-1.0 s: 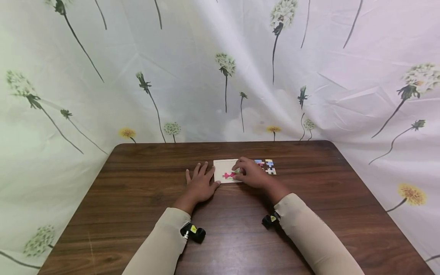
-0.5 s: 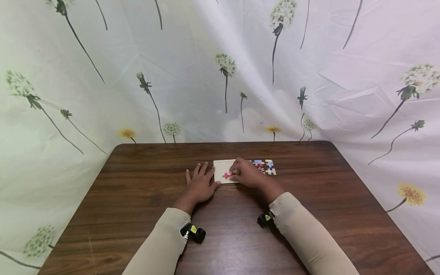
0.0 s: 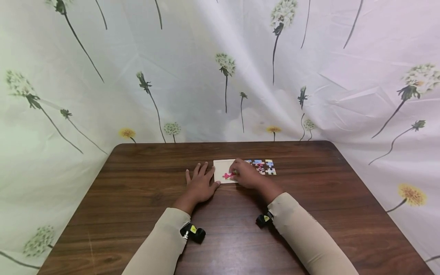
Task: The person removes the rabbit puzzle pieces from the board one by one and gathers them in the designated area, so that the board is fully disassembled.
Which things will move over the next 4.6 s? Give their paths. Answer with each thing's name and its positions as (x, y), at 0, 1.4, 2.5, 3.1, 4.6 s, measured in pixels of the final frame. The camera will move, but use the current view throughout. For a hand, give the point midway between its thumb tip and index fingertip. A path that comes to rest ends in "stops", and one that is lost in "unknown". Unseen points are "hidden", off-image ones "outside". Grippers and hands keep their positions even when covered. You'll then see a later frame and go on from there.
pink puzzle piece: (228, 176) (232, 173) (253, 177) (260, 180) (261, 181)
right hand: (221, 176) (226, 173) (247, 178) (255, 180) (254, 181)

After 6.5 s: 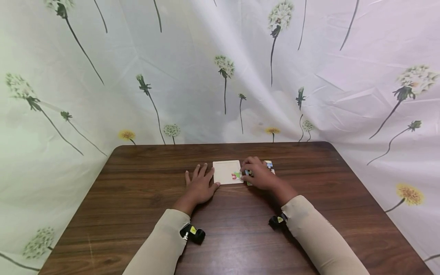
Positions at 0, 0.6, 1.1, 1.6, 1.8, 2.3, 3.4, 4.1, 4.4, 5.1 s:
green and red corner puzzle piece: (236, 176) (235, 176) (235, 176) (236, 175) (237, 174) (246, 175) (262, 175) (269, 176) (271, 177) (272, 180)
right hand: (231, 175) (228, 176) (228, 177) (228, 176) (230, 175) (239, 175) (252, 176) (261, 177) (263, 178) (266, 181)

